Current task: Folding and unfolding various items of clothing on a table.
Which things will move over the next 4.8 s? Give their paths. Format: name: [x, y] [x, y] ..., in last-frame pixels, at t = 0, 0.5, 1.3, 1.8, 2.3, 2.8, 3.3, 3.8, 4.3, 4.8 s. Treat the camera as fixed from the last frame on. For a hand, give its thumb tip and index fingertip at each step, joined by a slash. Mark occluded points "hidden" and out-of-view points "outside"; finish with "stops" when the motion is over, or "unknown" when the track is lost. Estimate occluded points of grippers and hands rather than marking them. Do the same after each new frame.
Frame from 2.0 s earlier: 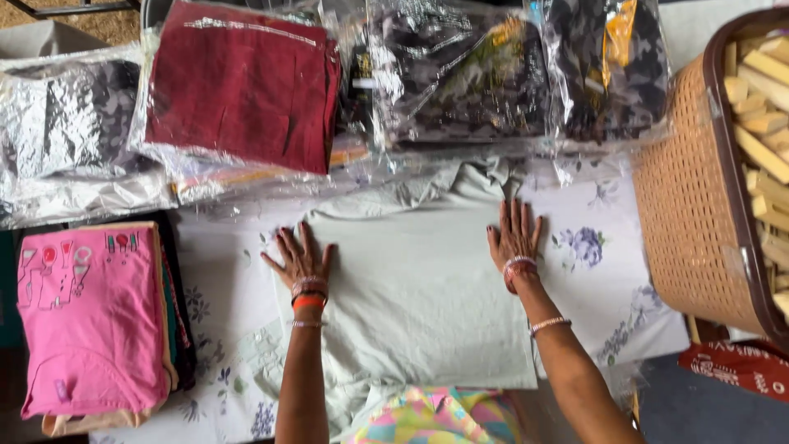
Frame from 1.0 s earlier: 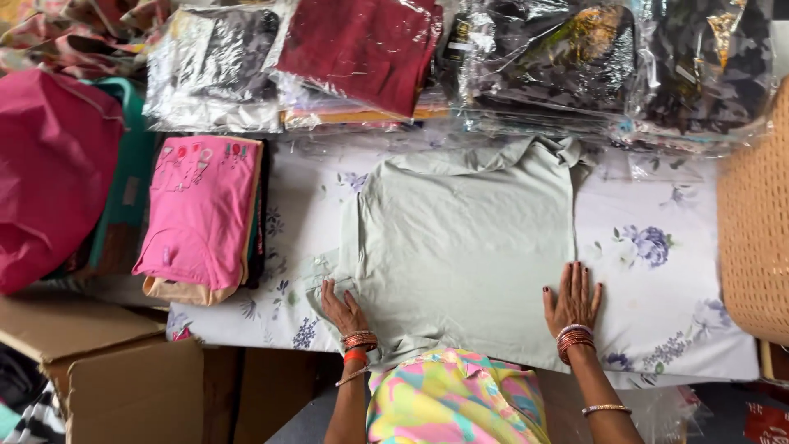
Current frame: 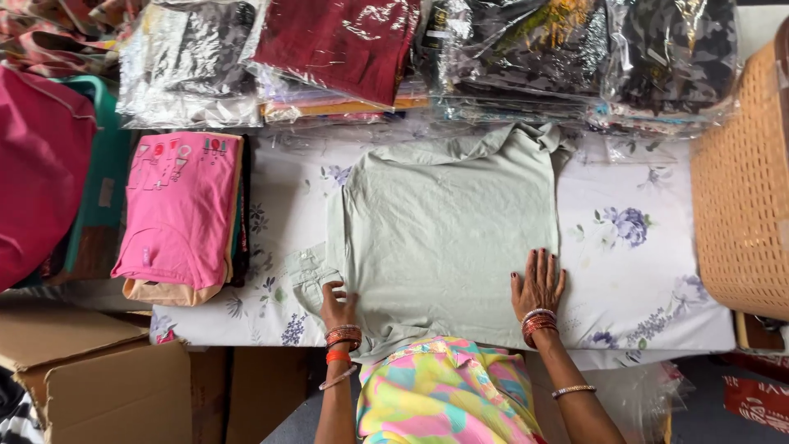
pale green long-sleeved shirt: [444, 241] [444, 241] [444, 241] [444, 241] [444, 241] [444, 241] [444, 241] [446, 240] [445, 227] [448, 209]
left hand: [356, 293]/[341, 285] [425, 295]/[418, 260] [418, 287]/[403, 253] [384, 268]/[364, 242] [397, 232]/[379, 202] [384, 231]/[362, 201] [348, 335]/[308, 328] [328, 336]/[332, 318] [321, 268]/[316, 256] [383, 189]/[377, 170]
right hand: [515, 273]/[535, 248] [436, 298]/[442, 264] [459, 298]/[473, 265] [543, 266]/[569, 240] [477, 234]/[491, 203] [535, 220]/[557, 193] [522, 356]/[529, 321] [541, 345]/[534, 333] [535, 280]/[534, 274] [534, 236]/[536, 234]

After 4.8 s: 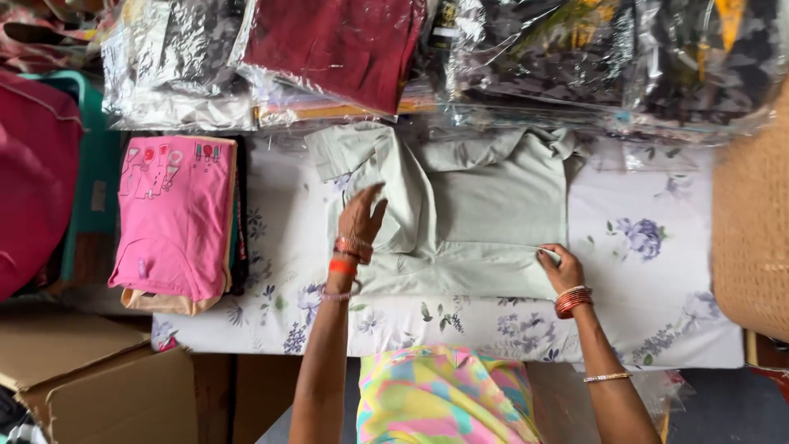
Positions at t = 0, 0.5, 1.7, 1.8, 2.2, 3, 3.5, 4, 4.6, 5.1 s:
pale green long-sleeved shirt: [450, 220] [448, 218] [444, 222] [445, 224] [443, 236] [442, 237] [442, 237] [443, 241] [432, 245] [446, 234]
left hand: [383, 203]/[378, 183] [361, 248]/[356, 243] [341, 285]/[335, 273] [338, 287]/[334, 274] [339, 306]/[336, 298] [369, 323]/[353, 293] [366, 271]/[392, 286] [351, 259]/[398, 281] [349, 253]/[389, 274] [348, 248]/[393, 268]
right hand: [539, 252]/[540, 249] [543, 251]/[543, 247] [553, 296]/[567, 283] [554, 299]/[569, 286] [546, 316]/[559, 304] [521, 288]/[544, 260] [471, 252]/[468, 237] [366, 167]/[351, 150] [447, 206]/[438, 191] [623, 308]/[607, 293]

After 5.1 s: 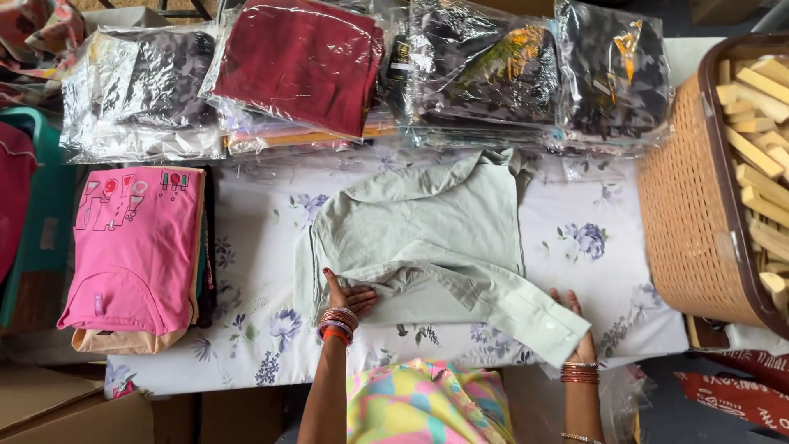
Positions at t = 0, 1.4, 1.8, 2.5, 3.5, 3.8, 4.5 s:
left hand: [324, 272]/[369, 290] [376, 276]/[368, 265] [387, 265]/[395, 251] [379, 312]/[365, 274] [337, 308]/[345, 297] [352, 307]/[356, 292] [377, 299]/[375, 280]
right hand: [580, 303]/[565, 292] [593, 309]/[595, 302] [594, 314]/[600, 307] [424, 299]/[435, 271] [487, 282]/[504, 255] [484, 273]/[507, 256] [486, 269]/[505, 246]

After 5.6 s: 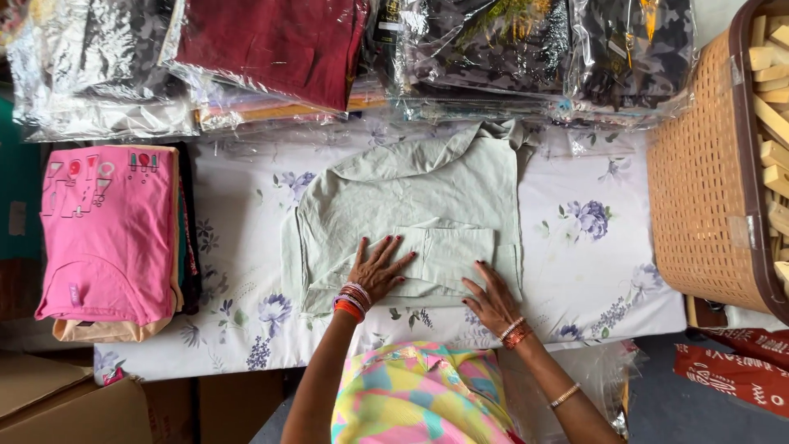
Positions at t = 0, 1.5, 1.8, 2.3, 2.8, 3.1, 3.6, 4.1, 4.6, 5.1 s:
pale green long-sleeved shirt: [407, 228] [407, 228] [407, 228] [407, 228] [413, 230] [413, 231] [418, 231] [419, 230] [420, 238] [413, 248]
left hand: [404, 279]/[415, 251] [343, 265]/[337, 240] [338, 259]/[330, 235] [361, 189]/[347, 150] [351, 145]/[349, 155] [342, 179]/[331, 157] [314, 196]/[309, 175] [321, 194]/[314, 184] [323, 203]/[315, 199] [310, 204]/[309, 199]
right hand: [461, 301]/[464, 274] [465, 255]/[482, 223] [463, 252]/[481, 220] [493, 158]/[488, 148] [471, 155]/[475, 133] [475, 156]/[482, 142] [477, 202]/[483, 199] [478, 165]/[479, 142] [488, 151]/[503, 131] [450, 302]/[458, 279]

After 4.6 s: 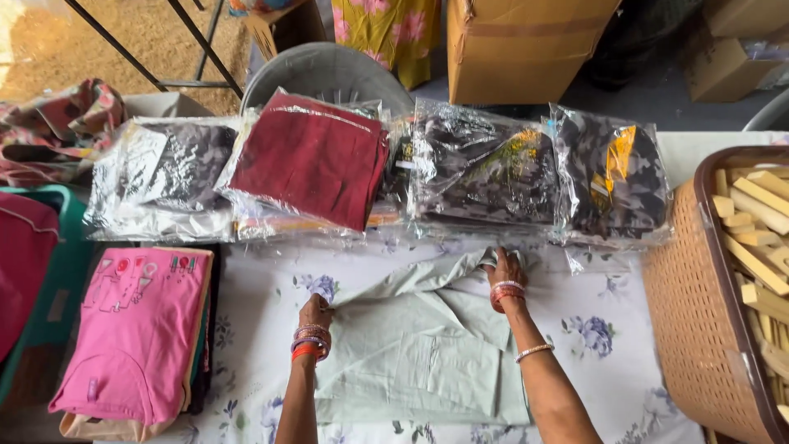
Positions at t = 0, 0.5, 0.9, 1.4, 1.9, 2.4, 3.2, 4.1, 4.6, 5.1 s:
pale green long-sleeved shirt: [422, 348] [415, 358] [406, 375] [400, 373] [405, 377] [410, 374] [407, 367] [413, 365] [411, 358] [411, 358]
left hand: [330, 307]/[324, 302] [319, 307]/[318, 302] [317, 305]/[321, 303] [316, 309]/[298, 303] [316, 310]/[310, 297] [315, 310]/[312, 302] [317, 310]/[315, 298] [319, 300]/[314, 298] [349, 302]/[339, 287] [334, 313]/[314, 289]
right hand: [485, 266]/[498, 249] [451, 420]/[459, 395] outside [497, 357]/[503, 364] [511, 332]/[514, 345] [506, 319]/[504, 321] [499, 368]/[505, 369] [507, 309]/[521, 309] [491, 308]/[511, 300] [472, 323]/[490, 296]

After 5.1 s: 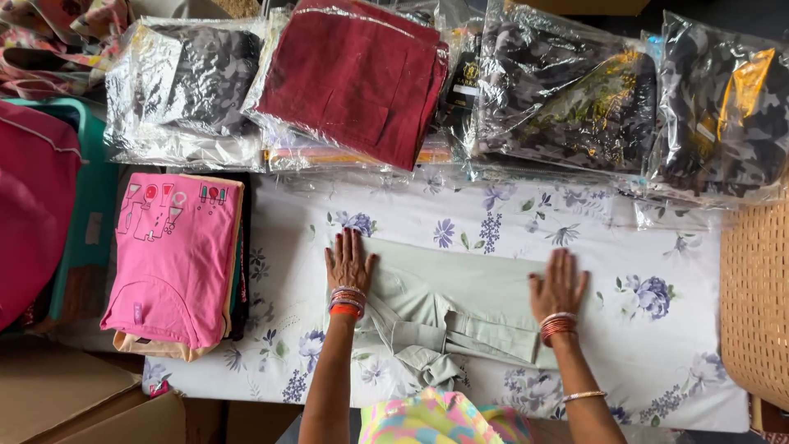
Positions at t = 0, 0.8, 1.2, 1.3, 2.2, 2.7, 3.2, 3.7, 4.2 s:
pale green long-sleeved shirt: [444, 302] [444, 302] [444, 302] [456, 303] [457, 301] [462, 304] [465, 343] [459, 314] [454, 316]
left hand: [375, 254]/[354, 229] [403, 286]/[384, 252] [399, 291]/[382, 252] [399, 291]/[382, 252] [402, 291]/[386, 251] [405, 290]/[387, 251] [404, 289]/[386, 248] [407, 333]/[418, 313] [389, 332]/[410, 325]
right hand: [523, 275]/[548, 248] [539, 300]/[568, 276] [454, 382]/[461, 343] [448, 392]/[453, 370] [578, 376]/[609, 361] [638, 377]/[642, 378] outside outside outside

